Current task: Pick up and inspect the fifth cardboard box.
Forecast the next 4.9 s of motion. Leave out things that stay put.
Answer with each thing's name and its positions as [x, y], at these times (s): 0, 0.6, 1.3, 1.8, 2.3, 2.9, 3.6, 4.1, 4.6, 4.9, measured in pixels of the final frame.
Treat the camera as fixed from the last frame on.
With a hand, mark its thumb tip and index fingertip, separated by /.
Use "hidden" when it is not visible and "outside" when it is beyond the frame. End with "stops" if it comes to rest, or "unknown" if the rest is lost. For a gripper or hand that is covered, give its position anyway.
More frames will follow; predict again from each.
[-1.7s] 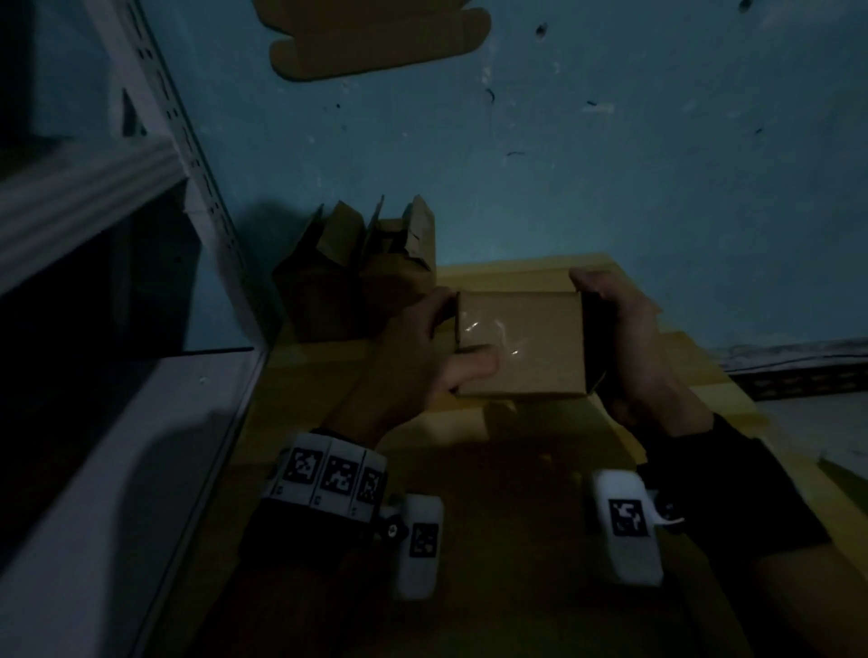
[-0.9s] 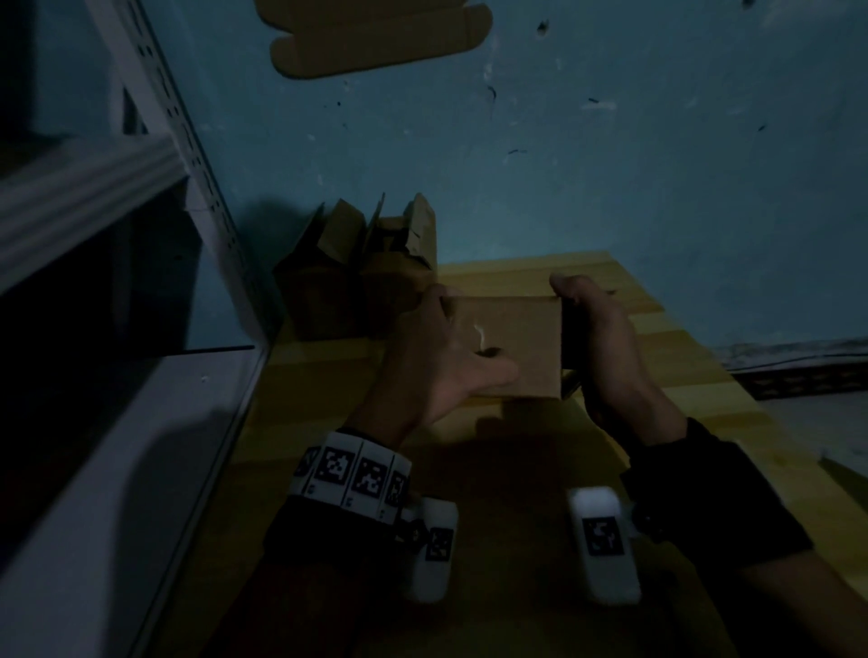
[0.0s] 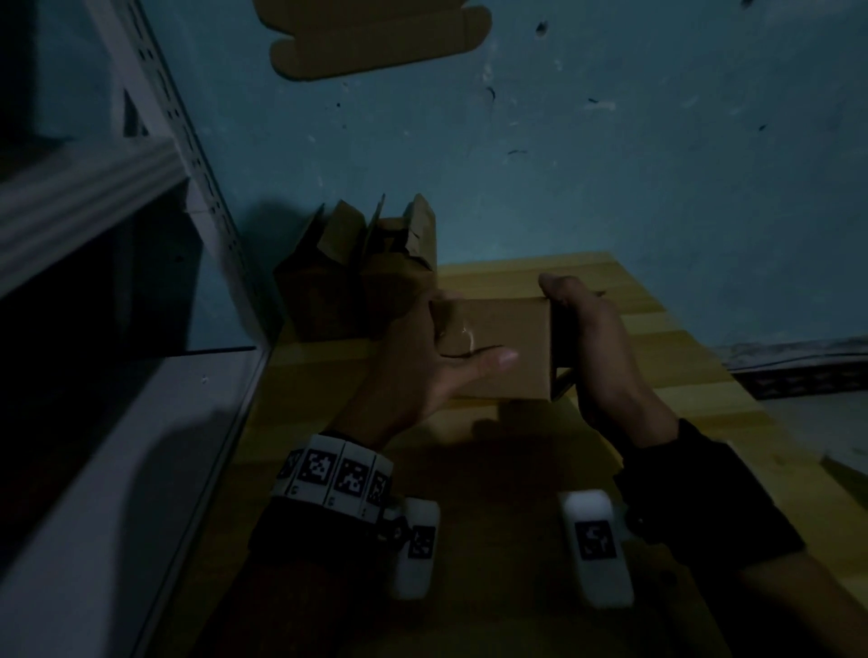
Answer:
small brown cardboard box: [494, 347] [505, 348] [504, 343] [498, 341] [512, 341] [508, 337] [507, 337] [509, 334] [513, 343] [515, 343]
left hand: [518, 355]/[467, 297] [488, 348]/[473, 293] [489, 333]/[465, 284] [488, 303]/[478, 320] [467, 300]/[471, 284] [465, 303]/[464, 277] [456, 297]/[463, 327] [491, 309]/[473, 350] [449, 307]/[453, 360] [447, 307]/[450, 357]
right hand: [548, 271]/[536, 318] [555, 273]/[561, 314] [556, 274]/[554, 311] [552, 271]/[541, 313] [565, 270]/[560, 309] [563, 265]/[560, 306] [562, 264]/[563, 307] [566, 265]/[562, 303] [567, 269]/[574, 308] [570, 269]/[573, 307]

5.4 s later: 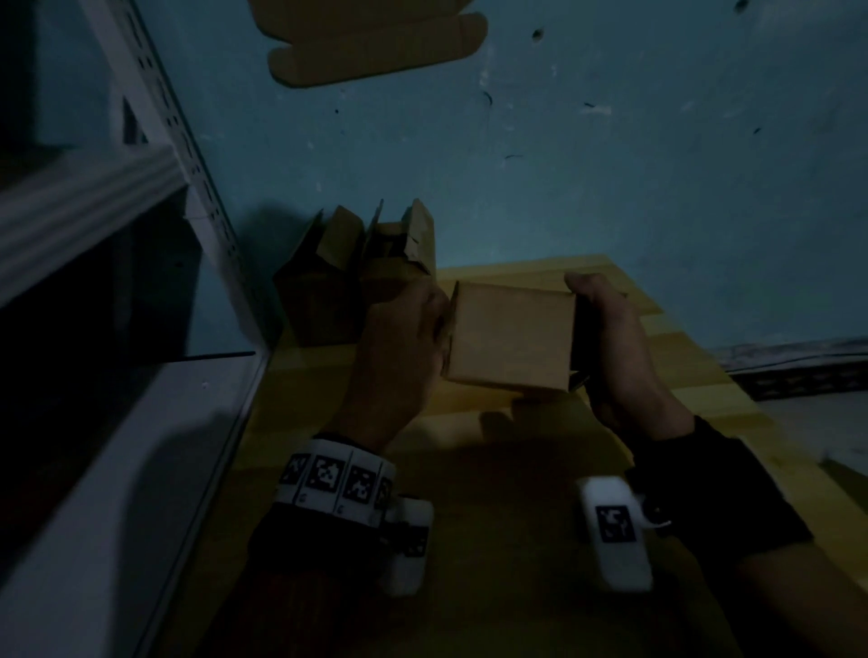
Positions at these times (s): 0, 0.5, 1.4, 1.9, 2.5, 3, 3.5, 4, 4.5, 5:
small brown cardboard box: [511, 336] [503, 331] [497, 340] [503, 332] [498, 322] [505, 321] [504, 334] [508, 328] [531, 331] [527, 315]
strip of clear tape: hidden [445, 325] [455, 324] [466, 319] [460, 304] [448, 305] [472, 316] [467, 333] [477, 331] [483, 324]
left hand: [437, 292]/[443, 318] [429, 280]/[444, 315] [455, 304]/[459, 311] [438, 311]/[450, 320] [428, 289]/[426, 295] [424, 281]/[431, 288] [521, 334]/[445, 318] [440, 316]/[439, 329] [433, 320]/[445, 326] [441, 326]/[448, 304]
right hand: [568, 269]/[559, 309] [559, 261]/[571, 304] [488, 394]/[471, 290] [499, 381]/[494, 287] [483, 373]/[533, 264] [530, 384]/[559, 278] [503, 389]/[513, 295] [523, 387]/[524, 284] [517, 380]/[521, 292] [527, 375]/[546, 263]

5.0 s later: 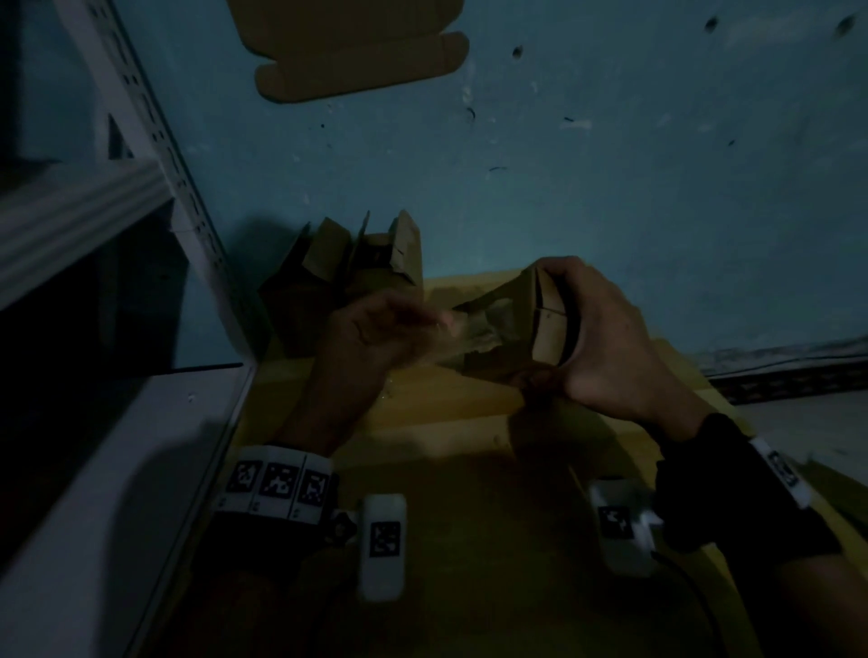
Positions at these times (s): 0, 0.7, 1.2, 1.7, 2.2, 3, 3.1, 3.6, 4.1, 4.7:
small brown cardboard box: [507, 326] [483, 344] [493, 329] [511, 321] [501, 329] [451, 324] [443, 333] [459, 328] [483, 320] [491, 307]
strip of clear tape: [465, 335] [480, 351] [405, 328] [362, 361] [375, 390] hidden hidden hidden hidden hidden
left hand: [424, 337]/[430, 316] [485, 362]/[469, 328] [383, 296]/[403, 302] [339, 306]/[378, 336] [367, 388]/[363, 379] [452, 314]/[428, 281] [468, 335]/[430, 289] [451, 342]/[401, 296] [477, 345]/[427, 273] [421, 353]/[400, 250]
right hand: [507, 385]/[526, 275] [475, 404]/[482, 307] [493, 388]/[511, 276] [513, 359]/[548, 263] [505, 359]/[533, 266] [445, 388]/[463, 263] [441, 400]/[449, 275] [485, 296]/[509, 228] [504, 331]/[533, 296] [562, 343]/[545, 325]

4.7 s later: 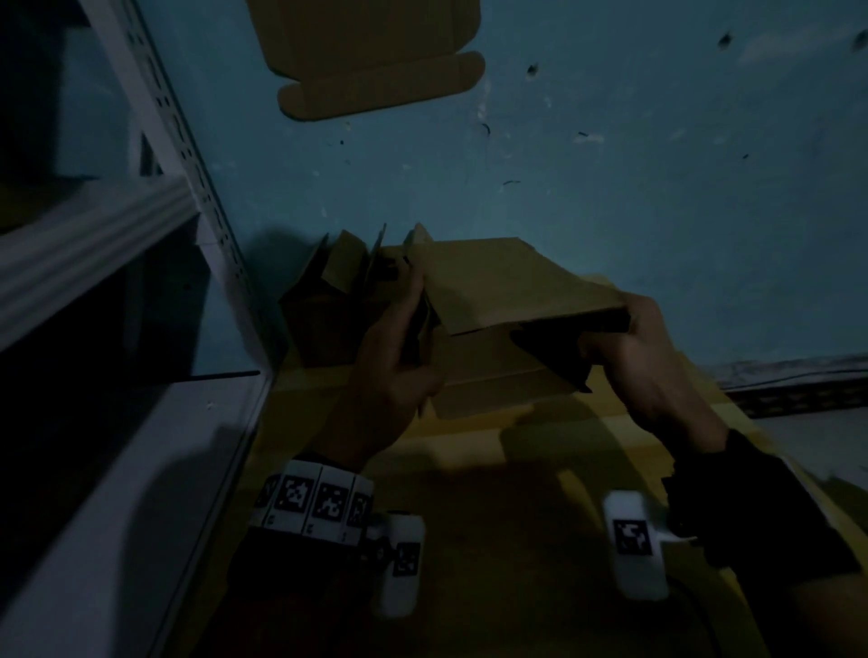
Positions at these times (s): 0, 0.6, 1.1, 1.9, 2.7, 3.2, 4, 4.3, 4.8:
small brown cardboard box: [509, 320] [504, 316] [498, 296] [502, 319] [487, 319] [512, 320] [492, 348] [495, 349] [506, 315]
left hand: [440, 365]/[420, 264] [449, 353]/[407, 270] [443, 312]/[425, 278] [434, 320]/[449, 304] [473, 382]/[421, 284] [416, 303]/[444, 304] [461, 358]/[452, 314] [434, 338]/[446, 339] [470, 356]/[448, 283]
right hand: [580, 357]/[562, 339] [594, 333]/[580, 345] [554, 306]/[560, 293] [544, 305]/[549, 293] [564, 335]/[525, 281] [531, 335]/[545, 290] [514, 355]/[526, 304] [535, 361]/[525, 305] [583, 291]/[548, 301]

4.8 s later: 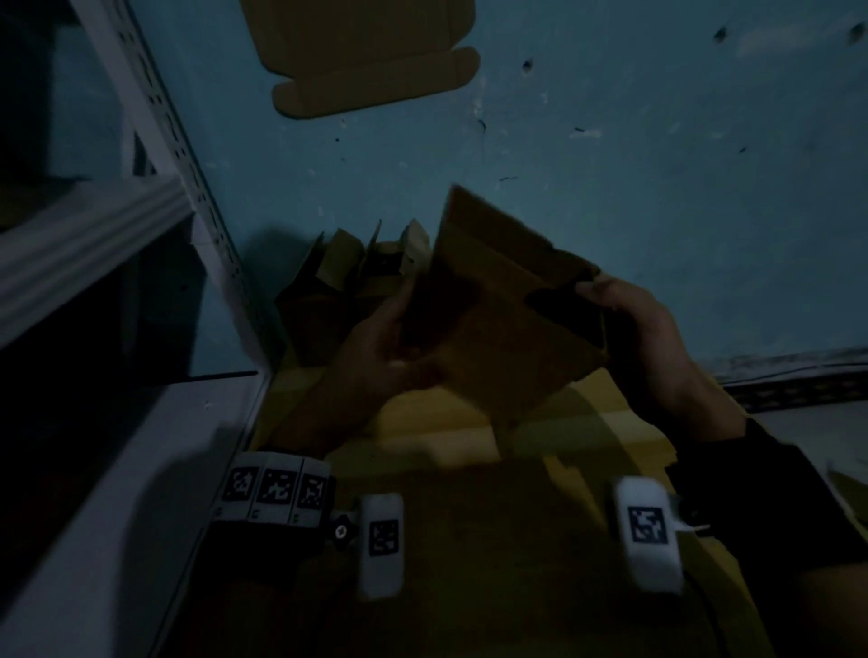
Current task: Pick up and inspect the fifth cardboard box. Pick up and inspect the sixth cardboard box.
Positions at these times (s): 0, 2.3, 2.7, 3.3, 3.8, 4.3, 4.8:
small brown cardboard box: [502, 312] [575, 325] stops
larger taped cardboard box with open flaps: [391, 278] [391, 278] [429, 281] [506, 271] [624, 218] [558, 309] [462, 333]
left hand: [466, 353]/[444, 280] [382, 297]/[385, 291] [453, 289]/[457, 293] [409, 236]/[404, 215] [396, 194]/[412, 181] [411, 296]/[394, 315] [405, 325]/[410, 323]
right hand: [579, 287]/[545, 298] [560, 345]/[545, 353] [564, 331]/[552, 325] [546, 327]/[540, 319] [533, 307]/[540, 289] [563, 303]/[535, 319] [517, 343]/[504, 332]

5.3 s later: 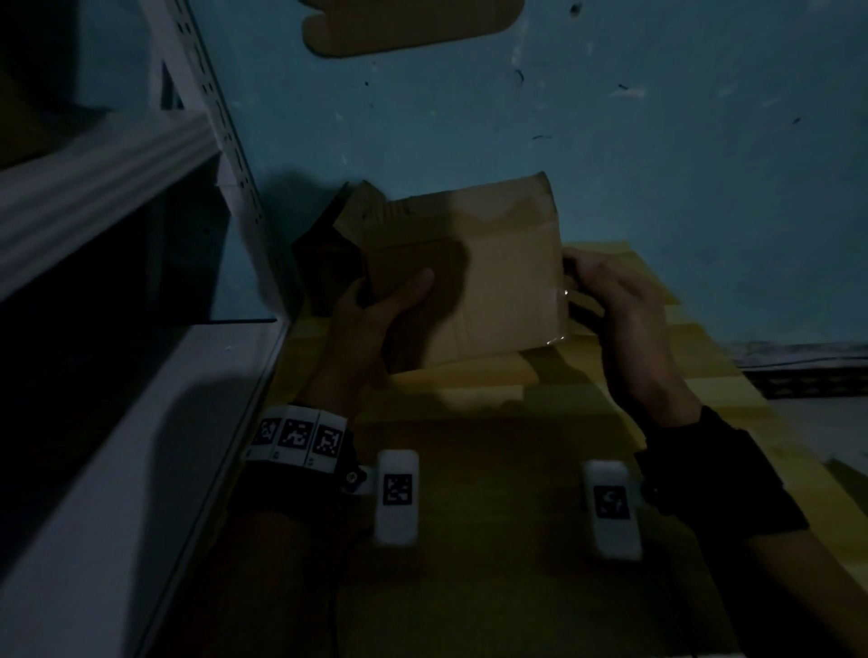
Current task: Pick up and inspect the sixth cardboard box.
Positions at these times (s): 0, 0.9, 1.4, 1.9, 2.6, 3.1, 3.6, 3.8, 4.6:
left hand: [424, 277]/[419, 260] [424, 278]/[423, 279] [414, 272]/[414, 272] [429, 271]/[411, 251] [424, 273]/[422, 263] [432, 276]/[425, 262] [431, 277]/[428, 267] [430, 276]/[425, 262] [434, 278]/[420, 259]
right hand: [586, 264]/[558, 255] [565, 296]/[575, 298] [584, 262]/[579, 285] [575, 250]/[574, 245] [551, 283]/[538, 249] [553, 298]/[553, 303] [539, 279]/[539, 299] [551, 259]/[552, 310] [556, 289]/[559, 315]

